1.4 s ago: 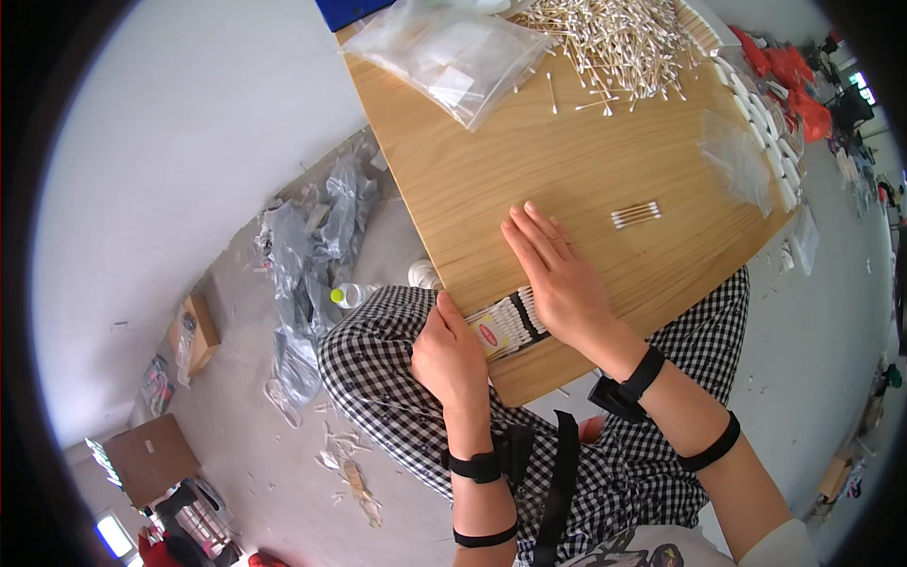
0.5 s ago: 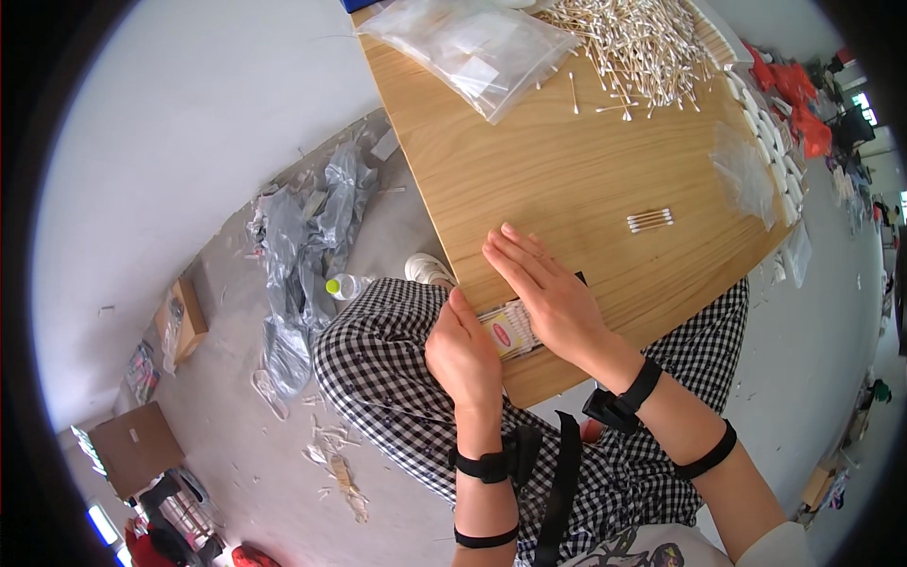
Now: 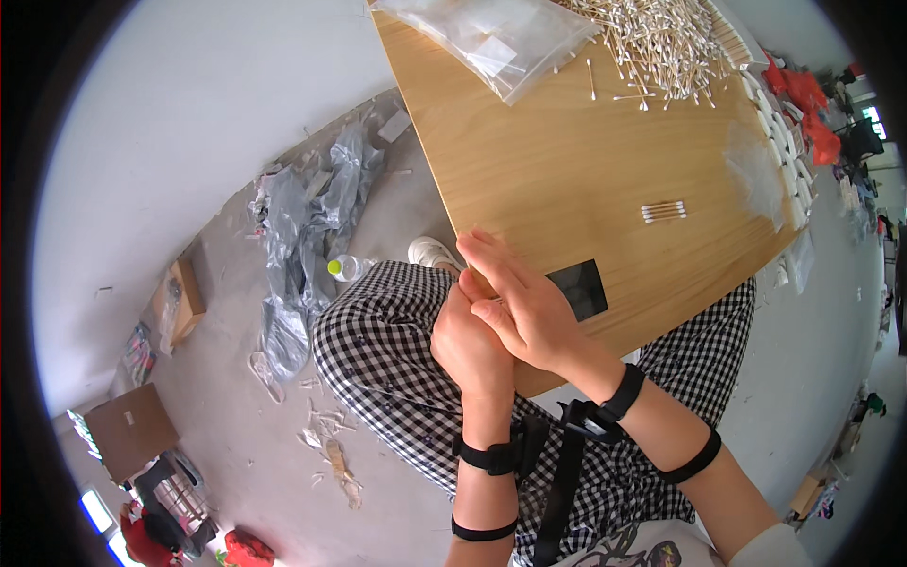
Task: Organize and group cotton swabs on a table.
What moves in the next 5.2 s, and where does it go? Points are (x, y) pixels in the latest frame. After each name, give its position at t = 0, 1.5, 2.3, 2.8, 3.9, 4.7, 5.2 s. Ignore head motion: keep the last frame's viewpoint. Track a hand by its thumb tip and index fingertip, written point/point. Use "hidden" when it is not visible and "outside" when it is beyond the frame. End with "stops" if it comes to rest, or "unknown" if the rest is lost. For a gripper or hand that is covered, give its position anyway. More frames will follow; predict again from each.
clear pack of cotton swabs with yellow label: hidden (466, 392) (643, 324) (640, 321) (639, 324) (639, 322) (640, 339)
left hand: (482, 277)/(485, 298) (473, 381)/(460, 369) (634, 317)/(637, 307) (625, 318)/(629, 304) (618, 331)/(629, 311) (627, 331)/(627, 324) (624, 348)/(628, 337)
right hand: (470, 306)/(465, 240) (587, 363)/(536, 338) (658, 307)/(623, 299) (658, 303)/(624, 299) (658, 324)/(628, 300) (651, 315)/(648, 312) (657, 339)/(656, 335)

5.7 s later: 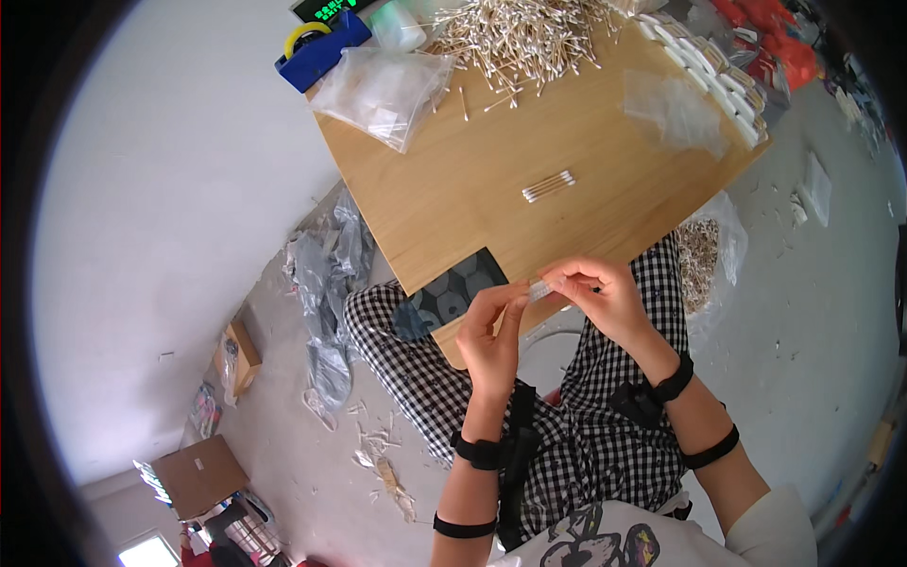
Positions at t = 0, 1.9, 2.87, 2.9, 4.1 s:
left hand: (524, 300)/(522, 294) (539, 294)/(536, 282) (536, 300)/(533, 292) (537, 301)/(533, 292) (529, 309)/(523, 301)
right hand: (557, 279)/(548, 276) (551, 283)/(551, 280) (559, 288)/(560, 286) (561, 287)/(560, 286) (559, 295)/(562, 295)

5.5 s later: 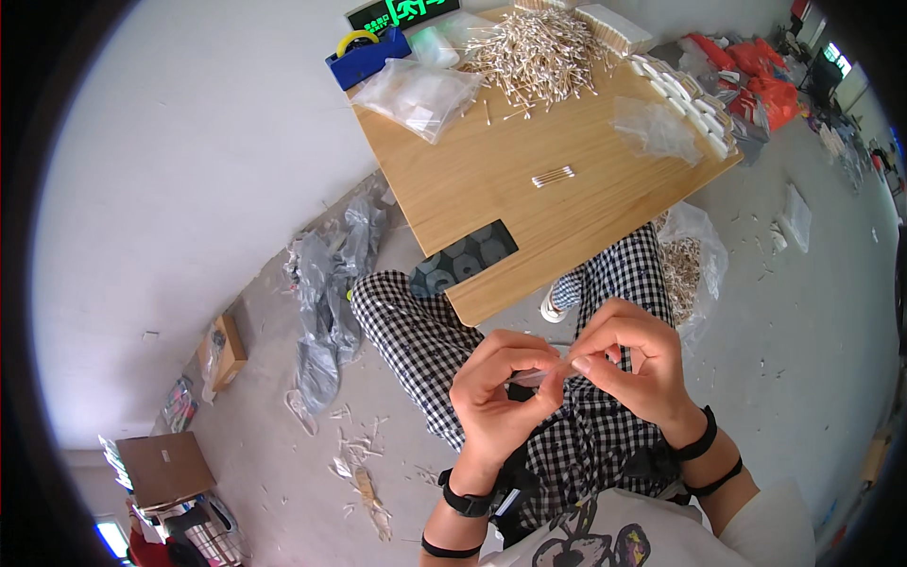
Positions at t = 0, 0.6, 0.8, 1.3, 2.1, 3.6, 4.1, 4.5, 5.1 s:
clear pack of cotton swabs with yellow label: (546, 373) (586, 342) (559, 339) (593, 350) (588, 369) (570, 287) (576, 299) stops
left hand: (558, 371)/(551, 361) (524, 386)/(493, 324) (572, 371)/(536, 330) (631, 414)/(563, 312) (613, 398)/(569, 327) (568, 301)/(553, 289) (560, 312)/(534, 288) (563, 316)/(545, 297) (560, 321)/(542, 301)
right hand: (577, 362)/(577, 360) (637, 305)/(627, 314) (621, 310)/(606, 315) (607, 293)/(595, 310) (585, 311)/(571, 331) (608, 267)/(610, 269) (607, 289)/(616, 279) (594, 317)/(609, 303) (590, 335)/(608, 295)

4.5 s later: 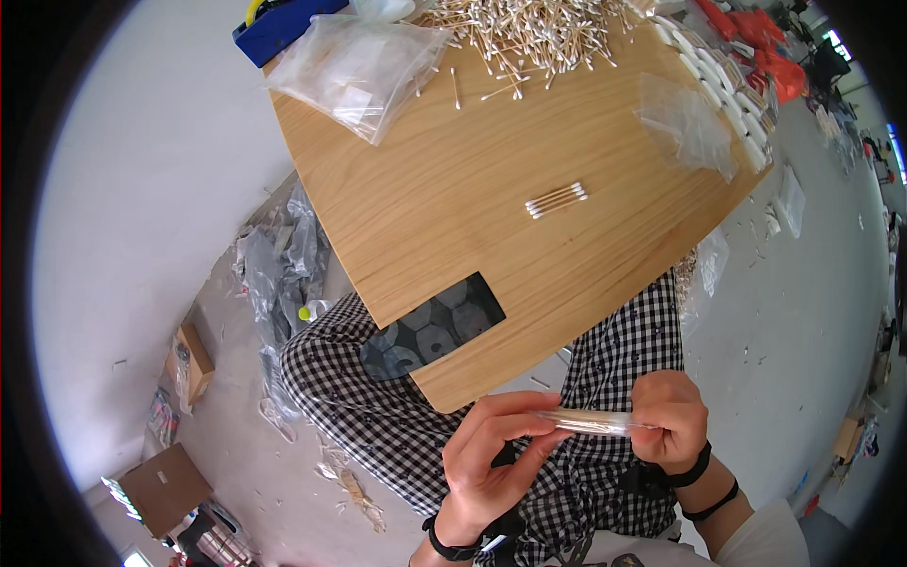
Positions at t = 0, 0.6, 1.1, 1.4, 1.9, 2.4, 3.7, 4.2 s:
clear pack of cotton swabs with yellow label: (590, 422) (586, 430) (585, 398) (542, 346) (537, 320) (536, 319) (652, 216) (687, 42)
left hand: (565, 433)/(546, 423) (562, 437)/(542, 428) (568, 411)/(563, 379) (539, 359)/(517, 326) (530, 326)/(524, 311) (516, 324)/(518, 307) (508, 316)/(495, 295) (524, 327)/(522, 322)
right hand: (603, 435)/(624, 419) (597, 462)/(628, 432) (578, 427)/(598, 380) (575, 347)/(571, 338) (547, 317)/(548, 306) (552, 313)/(543, 303) (678, 225)/(674, 219) (697, 46)/(698, 41)

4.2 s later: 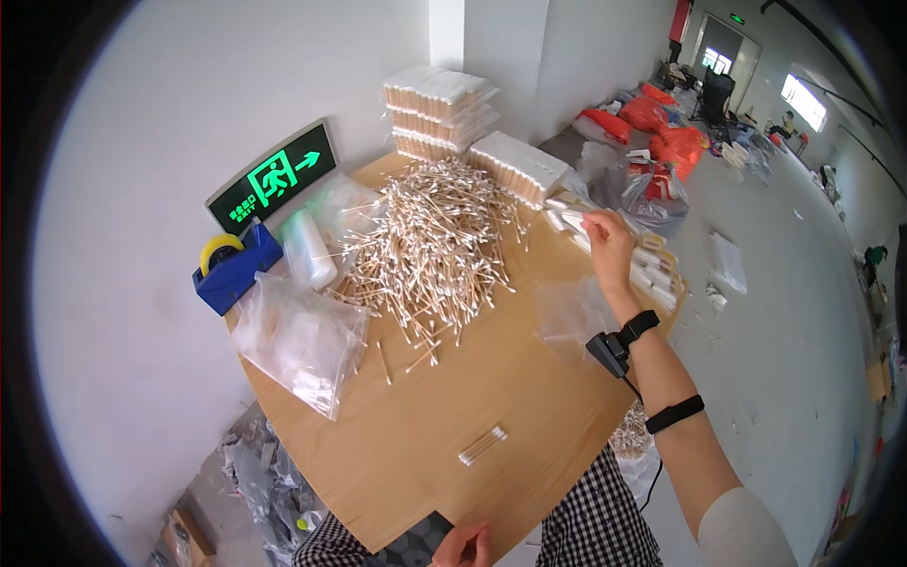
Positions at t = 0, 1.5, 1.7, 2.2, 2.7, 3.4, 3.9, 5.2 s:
small bunch of clear plastic bags: hidden (340, 359) (323, 377) (391, 395) (390, 427) (385, 433) (365, 448) (370, 450)
single small clear plastic bag: hidden hidden hidden hidden hidden (376, 452) (361, 471) (422, 545)
right hand: (586, 220)/(585, 214) (365, 376)/(346, 351) (343, 391)/(324, 364) (408, 429)/(399, 402) (417, 468)/(408, 434) (425, 464)/(411, 437) (393, 482)/(371, 466) (429, 535)/(433, 526)

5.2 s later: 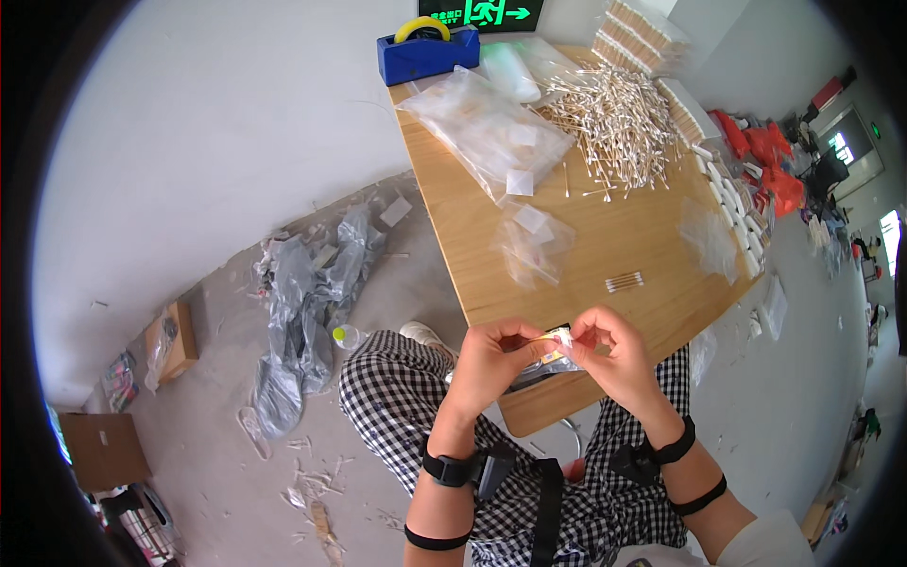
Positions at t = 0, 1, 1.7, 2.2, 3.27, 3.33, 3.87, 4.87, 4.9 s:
single small clear plastic bag: (546, 357) (576, 348) (523, 431) (449, 387) (540, 360) hidden hidden hidden hidden
yellow label card: (556, 347) (577, 338) (543, 415) (608, 359) (679, 286) stops
left hand: (550, 342)/(546, 343) (567, 376)/(552, 301) (537, 444)/(505, 398) (464, 410)/(433, 364) (535, 371)/(538, 323) (562, 344)/(564, 302) (649, 200)/(664, 181) (599, 199)/(605, 195) (595, 204)/(601, 201)
right hand: (564, 345)/(572, 335) (580, 337)/(583, 334) (553, 409)/(559, 405) (611, 357)/(619, 358) (629, 296)/(633, 276) (619, 296)/(623, 282) (606, 307)/(612, 299) stops

